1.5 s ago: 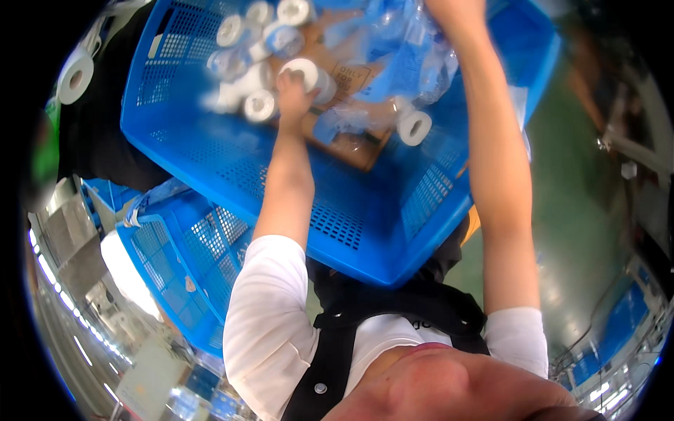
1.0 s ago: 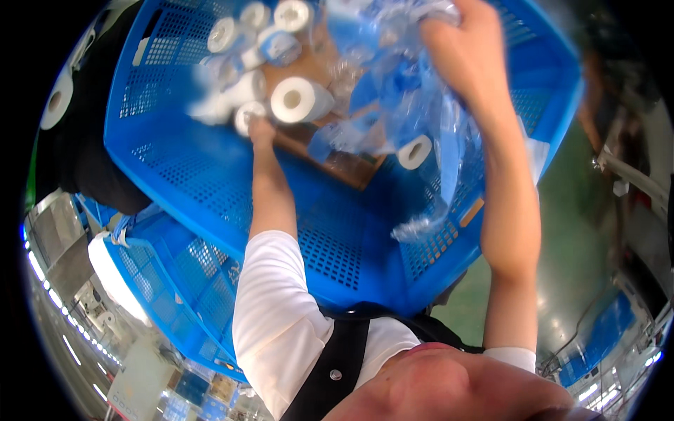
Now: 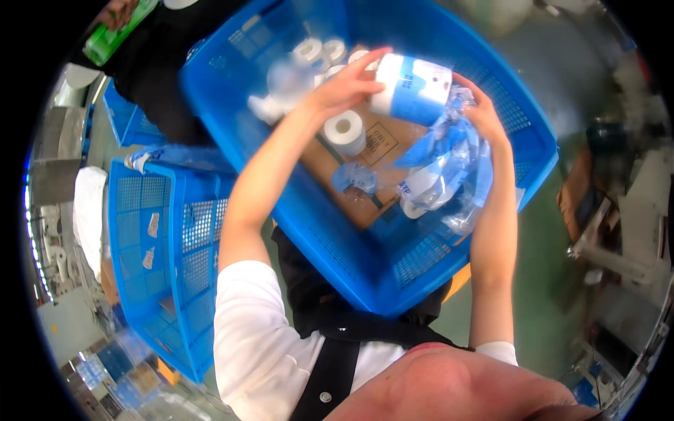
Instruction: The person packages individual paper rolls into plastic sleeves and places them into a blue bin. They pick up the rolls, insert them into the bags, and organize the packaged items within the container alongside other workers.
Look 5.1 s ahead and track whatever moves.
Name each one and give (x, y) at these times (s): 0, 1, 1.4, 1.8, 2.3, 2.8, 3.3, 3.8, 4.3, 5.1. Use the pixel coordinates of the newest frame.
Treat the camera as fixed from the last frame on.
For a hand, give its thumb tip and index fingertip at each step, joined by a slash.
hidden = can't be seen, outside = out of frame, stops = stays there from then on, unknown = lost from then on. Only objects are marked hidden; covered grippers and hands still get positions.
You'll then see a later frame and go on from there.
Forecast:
bunch of blue and clear plastic wrappers: (448, 163) (420, 178) (389, 171) (390, 186) (392, 161) (387, 135) (470, 136) (442, 138) (457, 133) (443, 154)
paper roll with blue printed wrapper: (413, 89) (380, 94) (380, 82) (377, 67) (385, 65) (389, 68) (335, 73) (348, 116) stops
left hand: (380, 87)/(389, 55) (363, 70)/(373, 58) (342, 48)/(336, 42) (390, 104)/(391, 85) (326, 43)/(331, 26) (336, 38)/(366, 48) (325, 60)/(310, 47) (353, 130)/(354, 92) (296, 89)/(286, 77) (285, 78)/(276, 77)
right hand: (447, 110)/(448, 78) (421, 114)/(417, 99) (408, 112)/(405, 100) (398, 110)/(391, 102) (409, 94)/(404, 72) (427, 92)/(425, 77) (511, 91)/(509, 91) (500, 92)/(498, 87) (484, 96)/(484, 79) (451, 112)/(449, 80)

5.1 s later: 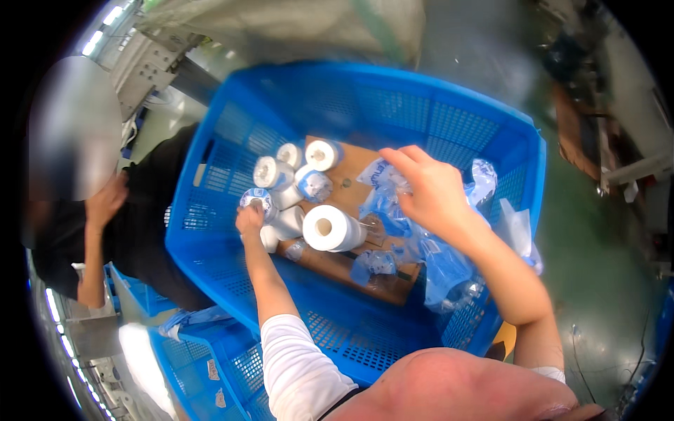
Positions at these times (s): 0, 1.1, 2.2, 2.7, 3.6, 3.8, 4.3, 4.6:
bunch of blue and clear plastic wrappers: (427, 237) (404, 269) (343, 311) (421, 275) (363, 303) (353, 265) (392, 264) (398, 264)
paper roll with blue printed wrapper: (258, 204) (318, 210) (296, 235) (334, 232) (318, 247) (339, 194) (330, 184) (318, 215)
left hand: (260, 207)/(253, 209) (286, 194)/(289, 175) (221, 216)/(253, 212) (268, 200)/(283, 181) (248, 206)/(242, 205) (291, 209)/(284, 199) (265, 192)/(264, 183) (268, 188)/(279, 178)
right hand: (411, 186)/(391, 155) (373, 197)/(361, 197) (340, 234)/(333, 203) (375, 235)/(352, 184) (336, 236)/(330, 224) (348, 191)/(342, 190) (372, 179)/(368, 160) (378, 188)/(375, 182)

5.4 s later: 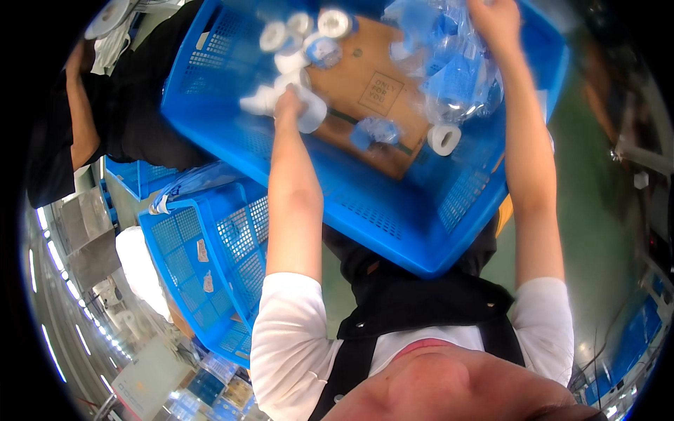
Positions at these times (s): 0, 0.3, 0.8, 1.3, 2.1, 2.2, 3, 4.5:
bunch of blue and clear plastic wrappers: (448, 58) (451, 49) (438, 36) (394, 39) (443, 113) (443, 115) (432, 121) (390, 137)
paper roll with blue printed wrapper: (302, 107) (327, 101) (332, 110) (332, 110) (332, 110) (332, 110) hidden hidden
paper roll with blue printed wrapper: (322, 51) (322, 51) (330, 51) (328, 60) (348, 28) (349, 35) (355, 38) (322, 40)
left hand: (305, 103)/(293, 86) (335, 112)/(324, 89) (331, 57)/(332, 56) (310, 50)/(313, 48) (271, 23)/(281, 6) (275, 27)/(285, 9) (301, 9)/(318, 7) (265, 10)/(250, 10)
right hand: outside outside (467, 17)/(462, 3) (426, 42)/(418, 28) (419, 36)/outside (418, 42)/(391, 1) (403, 55)/(375, 19) (374, 64)/(361, 33)

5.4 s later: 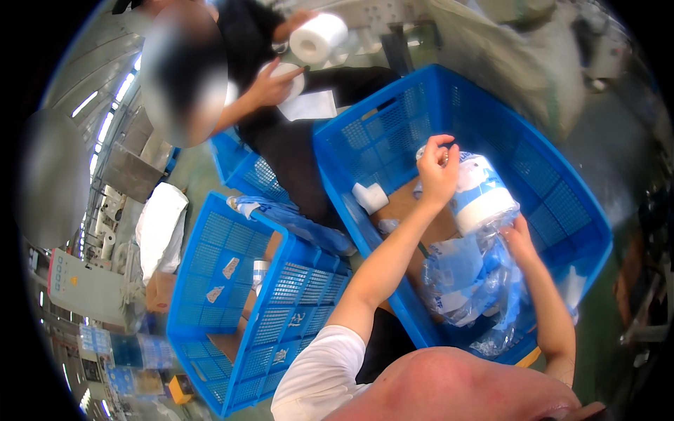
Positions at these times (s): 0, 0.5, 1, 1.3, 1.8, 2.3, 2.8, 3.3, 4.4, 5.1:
bunch of blue and clear plastic wrappers: (474, 282) (475, 281) (469, 287) (475, 270) (479, 265) (476, 302) (475, 301) (475, 297) (503, 281) (500, 267)
paper roll with blue printed wrapper: (479, 194) (479, 193) (473, 199) (482, 182) hidden hidden hidden hidden (464, 197) (473, 200)
left hand: (455, 149)/(451, 144) (456, 148)/(452, 143) (447, 152)/(441, 147) (457, 131)/(451, 124) (509, 188)/(508, 182) (542, 212)/(543, 206) (534, 203)/(536, 199) (530, 198)/(532, 194) (424, 146)/(424, 141) (426, 139)/(432, 139)
right hand: (498, 229)/(497, 204) (500, 230)/(498, 204) (495, 235)/(493, 209) (501, 226)/(502, 204) (481, 240)/(487, 214) (481, 247)/(492, 221) (471, 245)/(482, 216) (467, 243)/(477, 213) (483, 231)/(493, 184) (495, 232)/(498, 188)

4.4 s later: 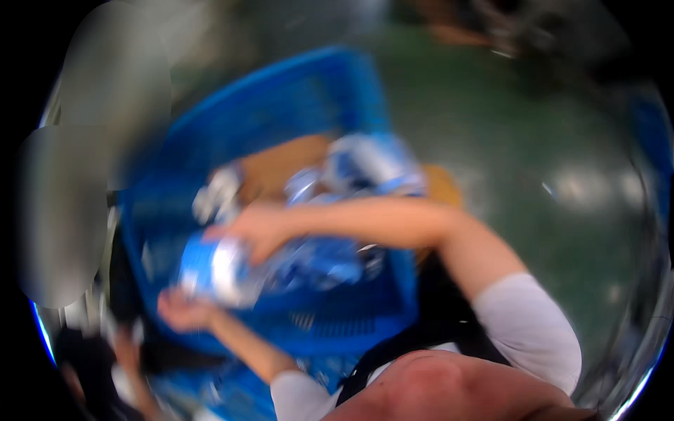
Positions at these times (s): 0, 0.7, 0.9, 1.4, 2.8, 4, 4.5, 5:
bunch of blue and clear plastic wrappers: (321, 253) (299, 264) (305, 248) (302, 232) (312, 273) (314, 275) (315, 282) (318, 279)
paper roll with blue printed wrapper: (219, 269) (222, 268) (224, 258) (228, 261) (226, 247) (225, 258) stops
left hand: (169, 295)/(165, 288) (162, 296)/(164, 280) (169, 274)/(175, 262) (185, 253)/(194, 250) (180, 259)/(189, 258) (180, 265)/(183, 263) stops
right hand: (256, 265)/(210, 239) (265, 242)/(213, 240) (264, 233)/(214, 235) (268, 232)/(223, 236) (257, 235)/(243, 220) (257, 254)/(237, 238) stops

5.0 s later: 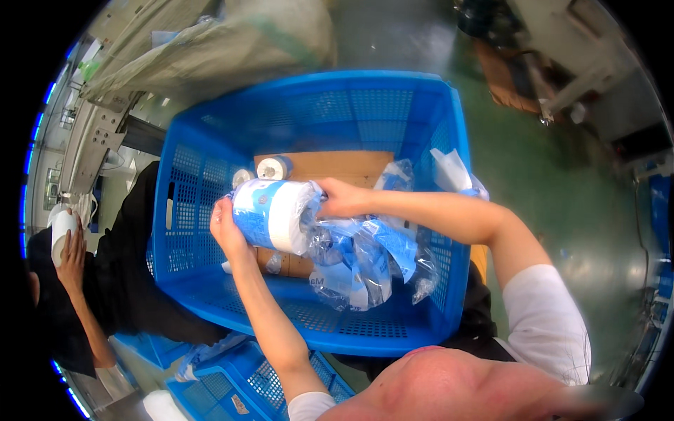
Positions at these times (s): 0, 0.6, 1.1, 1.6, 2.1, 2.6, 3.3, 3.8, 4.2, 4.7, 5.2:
bunch of blue and clear plastic wrappers: (366, 261) (357, 252) (374, 203) (374, 224) (365, 239) (355, 249) (372, 234) (366, 184) (375, 145) (370, 168) (360, 190)
paper roll with blue printed wrapper: (274, 215) (281, 203) (283, 190) (290, 208) (289, 207) (279, 176) (288, 188) (260, 180) (246, 172) (252, 177) (245, 173)
left hand: (224, 197)/(232, 197) (218, 207)/(235, 205) (216, 198)/(234, 182) (241, 190)/(250, 197) (238, 194)/(244, 214) (302, 197)/(294, 225) (259, 180)/(252, 180) (219, 186)/(238, 170) (205, 197)/(224, 174) (212, 195)/(234, 173) (207, 196)/(228, 172)
right hand: (313, 217)/(298, 199) (313, 196)/(300, 175) (329, 171)/(297, 152) (315, 193)/(294, 160) (315, 190)/(309, 173) (307, 179)/(304, 171) (324, 169)/(311, 163) (348, 135)/(340, 139) (378, 103)/(377, 109) (367, 119)/(367, 114) (345, 148)/(347, 148)

